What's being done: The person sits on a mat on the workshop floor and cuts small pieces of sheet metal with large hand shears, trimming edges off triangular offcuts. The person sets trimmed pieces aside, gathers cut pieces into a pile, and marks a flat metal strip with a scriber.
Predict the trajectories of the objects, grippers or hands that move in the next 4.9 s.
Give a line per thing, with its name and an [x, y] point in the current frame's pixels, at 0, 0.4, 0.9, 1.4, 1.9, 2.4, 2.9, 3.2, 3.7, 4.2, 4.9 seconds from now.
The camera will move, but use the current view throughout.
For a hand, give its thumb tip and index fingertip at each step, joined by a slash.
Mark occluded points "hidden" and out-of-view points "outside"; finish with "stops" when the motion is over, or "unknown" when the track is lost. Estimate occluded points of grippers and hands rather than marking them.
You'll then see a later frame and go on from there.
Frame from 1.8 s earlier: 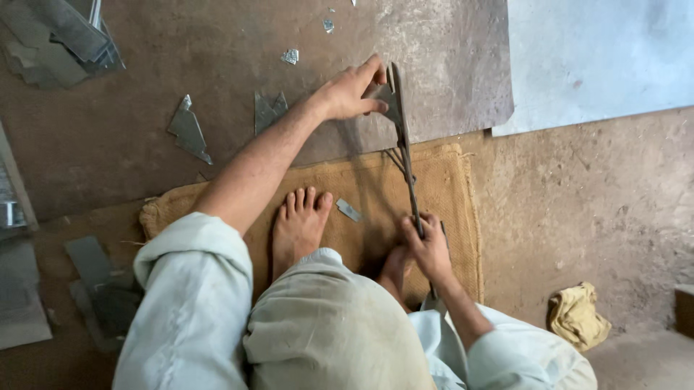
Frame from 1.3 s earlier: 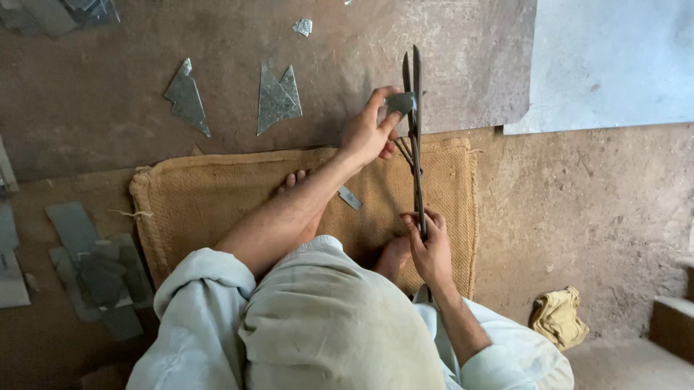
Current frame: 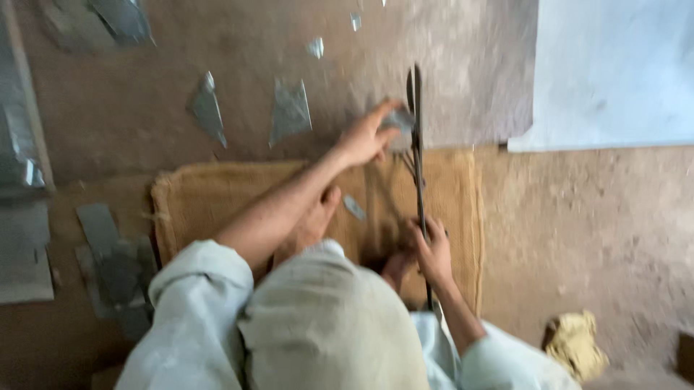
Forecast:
large metal hand shears: [420, 182] [415, 138] [415, 138] [415, 138] [421, 182] stops
notched triangular sheet metal piece: [399, 121] [393, 138] [378, 152] [398, 123] [429, 82] [434, 88] [432, 88] [432, 87] [433, 95] [368, 98] [399, 167]
left hand: [398, 132]/[402, 101] [390, 150]/[391, 123] [362, 160]/[365, 143] [382, 138]/[383, 121] [410, 102]/[412, 83] [413, 110]/[414, 92] [408, 108]/[412, 92] [409, 105]/[411, 87] [412, 115]/[413, 98] [382, 87]/[376, 84] [397, 166]/[402, 147]
right hand: [413, 227]/[412, 222] [413, 148]/[411, 138] [401, 151]/[403, 144] [406, 167]/[427, 144] [415, 221]/[429, 208] [417, 219]/[419, 214] [413, 216]/[416, 218] [413, 217]/[416, 216] [414, 220]/[416, 216] [456, 191]/[436, 187] [407, 176]/[417, 159]

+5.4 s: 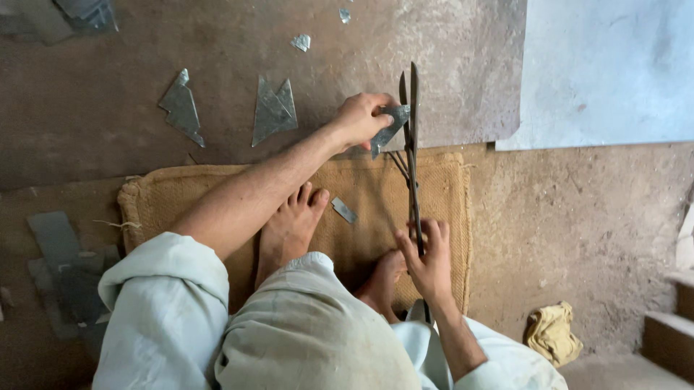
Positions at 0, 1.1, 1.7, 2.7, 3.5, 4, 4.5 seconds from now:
notched triangular sheet metal piece: [390, 124] [387, 134] [369, 124] outside hidden hidden hidden
triangular sheet metal offcut: [268, 113] [268, 113] [268, 113] [268, 113] [268, 113] [262, 103] [326, 184]
small flat metal strip: [344, 210] [344, 210] [344, 210] [344, 210] [340, 205] [354, 196] [372, 178]
left hand: [389, 119]/[398, 105] [394, 127]/[403, 114] [369, 124]/[359, 116] outside [263, 126]/[245, 67] [277, 116]/[241, 79] [327, 163]/[323, 164]
right hand: [399, 234]/[411, 224] [396, 226]/[398, 224] [403, 224]/[412, 211] [401, 224]/[412, 215] [339, 215]/[350, 205] [356, 206]/[358, 199] [376, 187]/[376, 177]

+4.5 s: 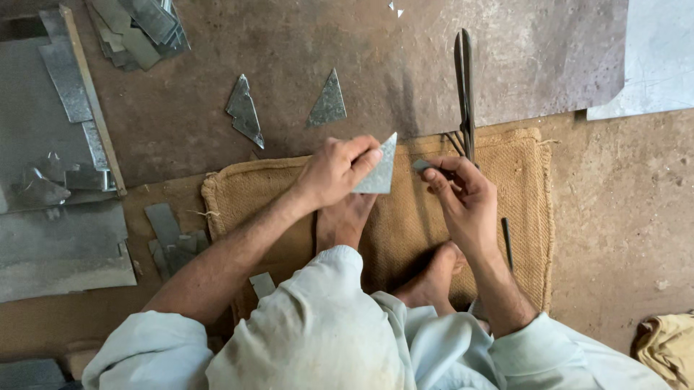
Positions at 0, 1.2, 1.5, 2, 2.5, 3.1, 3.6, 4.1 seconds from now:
triangular sheet metal offcut: [377, 173] [384, 206] [372, 179] [389, 175] [369, 157] [328, 104] [382, 159] [392, 166]
triangular sheet metal offcut: [330, 104] [330, 104] [330, 104] [330, 104] [330, 104] [325, 115] [384, 160] [395, 167]
small flat metal strip: [424, 166] [406, 226] [412, 203] [422, 164] [421, 179] [419, 194] stops
left hand: [376, 152]/[374, 154] [386, 188]/[385, 185] [370, 166]/[368, 168] [386, 168]/[380, 157] [363, 153]/[356, 146] [335, 99]/[331, 62] [380, 159]/[390, 136] [384, 163]/[392, 146]
right hand: [428, 175]/[429, 164] [410, 228]/[409, 221] [411, 266]/[403, 258] [429, 174]/[430, 170] [391, 231]/[386, 225] [406, 192]/[417, 174] [377, 186]/[394, 140] [382, 187]/[397, 144]

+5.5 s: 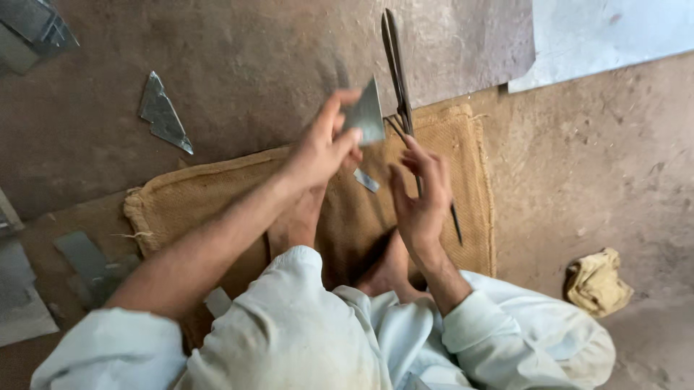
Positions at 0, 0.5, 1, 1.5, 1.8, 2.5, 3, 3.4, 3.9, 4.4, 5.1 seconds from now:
triangular sheet metal offcut: [365, 117] [388, 57] [389, 65] [391, 63] [395, 71] [408, 42] [413, 65] [411, 63] [411, 70] [383, 50] [340, 141]
triangular sheet metal offcut: [365, 118] [386, 58] [387, 67] [390, 64] [392, 73] [405, 44] [411, 66] [411, 64] [411, 71] [381, 51] [336, 143]
left hand: [356, 131]/[356, 93] [386, 74]/[379, 51] [387, 79]/[381, 56] [386, 81]/[382, 53] [389, 85]/[384, 70] [390, 43]/[386, 36] [393, 57]/[388, 47] [391, 56]/[387, 47] [391, 64]/[383, 57] [375, 53]/[370, 48] [332, 149]/[319, 148]
right hand: [396, 173]/[411, 146] [403, 209]/[415, 190] [397, 204]/[405, 197] [412, 191]/[412, 196] [416, 195]/[410, 197] [415, 198]/[407, 194] [411, 197]/[403, 195] [411, 192]/[409, 193] [413, 192]/[405, 204] [416, 191]/[421, 180] [352, 161]/[362, 159]

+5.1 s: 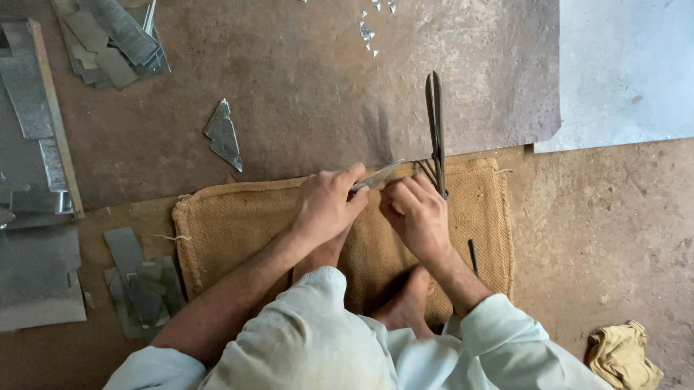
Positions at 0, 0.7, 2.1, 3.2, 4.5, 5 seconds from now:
triangular sheet metal offcut: [376, 178] [347, 113] [353, 179] [386, 169] [420, 107] [420, 109]
triangular sheet metal offcut: [376, 179] [347, 114] [353, 180] [386, 171] [420, 108] [420, 110]
left hand: [369, 184]/[357, 182] [340, 138]/[329, 151] [348, 183]/[353, 154] [378, 169]/[382, 144] [413, 110]/[414, 90] [413, 111]/[414, 91]
right hand: [385, 198]/[394, 197] [361, 128]/[372, 128] [350, 214]/[363, 175] [395, 205]/[403, 183] [422, 243]/[433, 224] [431, 237]/[433, 232]

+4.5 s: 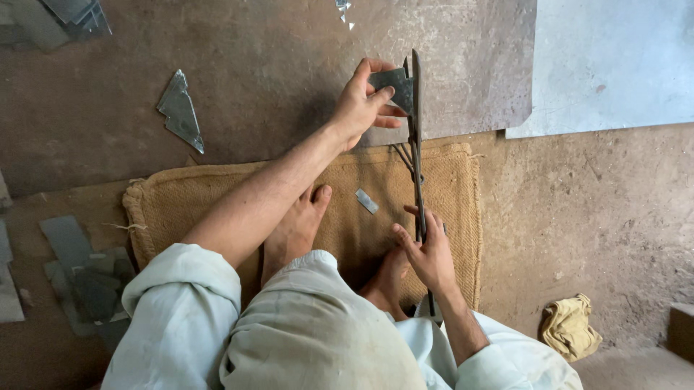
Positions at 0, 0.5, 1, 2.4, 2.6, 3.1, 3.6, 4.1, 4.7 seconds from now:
triangular sheet metal offcut: [397, 87] [396, 89] [398, 93] [401, 114] [400, 112] [397, 108] [385, 154] [390, 117] [425, 82]
triangular sheet metal offcut: [397, 88] [396, 90] [398, 94] [401, 115] [400, 113] [396, 109] [385, 155] [390, 118] [425, 83]
left hand: [390, 90]/[391, 68] [389, 91]/[391, 69] [391, 96]/[394, 77] [397, 121]/[396, 109] [398, 119]/[397, 107] [397, 102]/[399, 81] [382, 162]/[381, 136] [373, 126]/[376, 105] [405, 106]/[406, 85]
right hand: [397, 228]/[408, 209] [405, 221]/[407, 216] [408, 221]/[407, 214] [406, 216]/[405, 214] [405, 213]/[404, 212] [409, 213]/[414, 207] [410, 157]/[418, 148] [423, 175]/[444, 163] [407, 218]/[427, 199]

